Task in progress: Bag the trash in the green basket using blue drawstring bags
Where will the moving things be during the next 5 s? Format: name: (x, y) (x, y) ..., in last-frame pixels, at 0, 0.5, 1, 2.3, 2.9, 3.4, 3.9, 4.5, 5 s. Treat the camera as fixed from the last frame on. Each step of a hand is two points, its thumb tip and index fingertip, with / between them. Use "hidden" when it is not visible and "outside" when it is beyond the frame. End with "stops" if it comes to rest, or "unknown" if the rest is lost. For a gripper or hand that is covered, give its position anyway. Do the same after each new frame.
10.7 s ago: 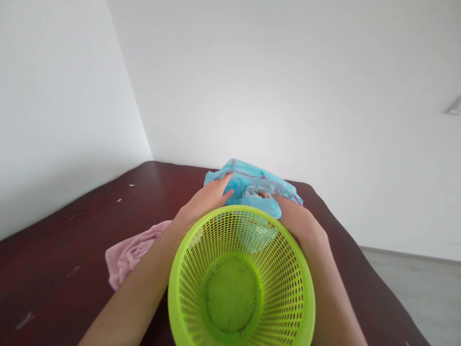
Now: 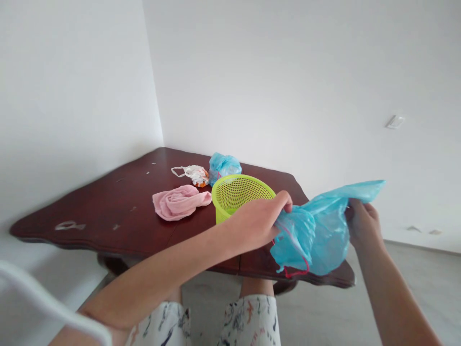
blue drawstring bag: (317, 234) (342, 243) (300, 239) (291, 226) (296, 214) stops
blue drawstring bag: (225, 167) (225, 167) (225, 167) (225, 167) (230, 167) (237, 169) (233, 169) (236, 167) (240, 171)
left hand: (280, 225)/(287, 215) (291, 340)/(267, 232) (293, 274)/(292, 269) (197, 271)/(202, 285) (232, 176)/(227, 163) (238, 156)/(235, 158) (233, 148)/(232, 155) (238, 156)/(238, 164) (239, 161)/(236, 168)

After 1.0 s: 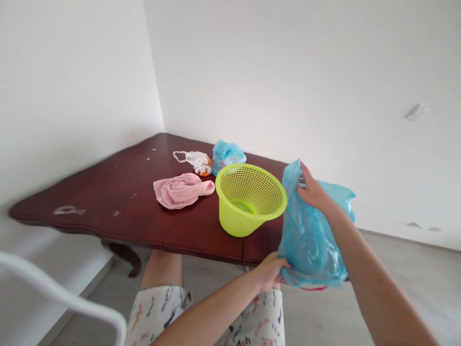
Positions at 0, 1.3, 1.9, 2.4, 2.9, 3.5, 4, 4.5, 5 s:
blue drawstring bag: (313, 235) (298, 219) (303, 207) stops
blue drawstring bag: (228, 156) (228, 156) (234, 156) (242, 158) (238, 158) (242, 156) (245, 161) stops
left hand: (298, 267)/(296, 262) (202, 264)/(206, 276) (237, 165)/(231, 151) (244, 144)/(240, 147) (239, 134)/(238, 142) (245, 144)/(244, 153) (245, 150)/(241, 157) (243, 146)/(246, 142) (247, 149)/(247, 152)
right hand: (294, 183)/(296, 161) (274, 196)/(280, 190) (275, 195)/(280, 190) (277, 196)/(281, 190) (282, 189)/(281, 185) (254, 148)/(253, 148) (254, 150)/(255, 157) (255, 150)/(255, 156) (252, 152)/(252, 153)

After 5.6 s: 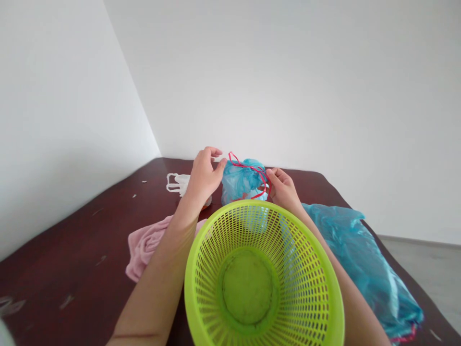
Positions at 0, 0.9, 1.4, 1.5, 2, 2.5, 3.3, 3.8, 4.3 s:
blue drawstring bag: (243, 183) (250, 184) (254, 188) (253, 189) (243, 181) (248, 185) (240, 181) (245, 179) (249, 186)
left hand: (223, 159)/(222, 156) (233, 161)/(233, 148) (240, 159)/(240, 164) (256, 180)/(252, 179) (214, 147)/(212, 158) (237, 169)/(234, 168) (225, 156)/(225, 143) (206, 150)/(210, 147) (233, 183)/(240, 187)
right hand: (266, 170)/(269, 179) (274, 168)/(276, 175) (276, 165)/(276, 168) (262, 173)/(266, 170) (263, 176)/(270, 175) (266, 171)/(274, 177) (281, 168)/(283, 161) (292, 168)/(291, 176) (275, 169)/(280, 178)

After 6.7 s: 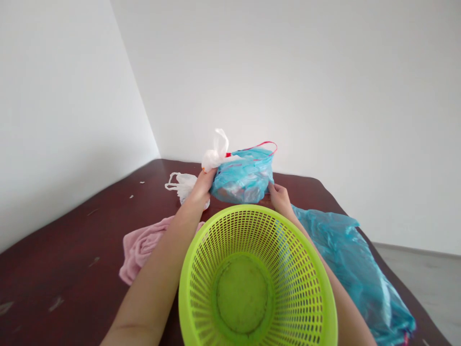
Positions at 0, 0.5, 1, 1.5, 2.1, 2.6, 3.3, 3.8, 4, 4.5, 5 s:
blue drawstring bag: (245, 178) (262, 176) (271, 185) (287, 198) (288, 213) stops
white and orange crumpled plastic bag: (222, 159) (212, 160) (224, 165) (241, 173) (251, 179) (247, 177) (250, 185) (251, 191) (252, 190) (228, 173) (226, 194)
left hand: (221, 165)/(222, 164) (194, 160)/(202, 155) unknown
right hand: (265, 179)/(266, 189) (319, 188)/(318, 187) unknown

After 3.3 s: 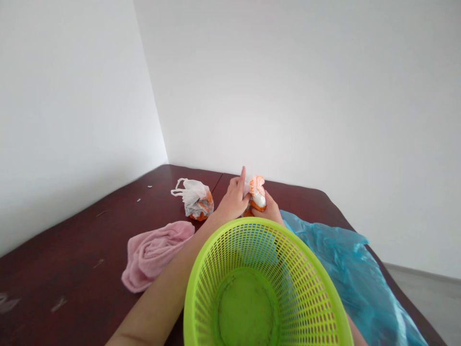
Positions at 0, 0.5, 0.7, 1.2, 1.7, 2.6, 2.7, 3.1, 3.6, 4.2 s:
blue drawstring bag: (292, 225) (292, 225) (292, 225) (292, 225) (292, 225) (272, 208) (267, 204) (264, 200) (297, 188) outside
white and orange crumpled plastic bag: (256, 195) (256, 201) (257, 200) (234, 181) (231, 202) (238, 195) stops
left hand: (252, 195)/(247, 169) (259, 220)/(261, 188) unknown

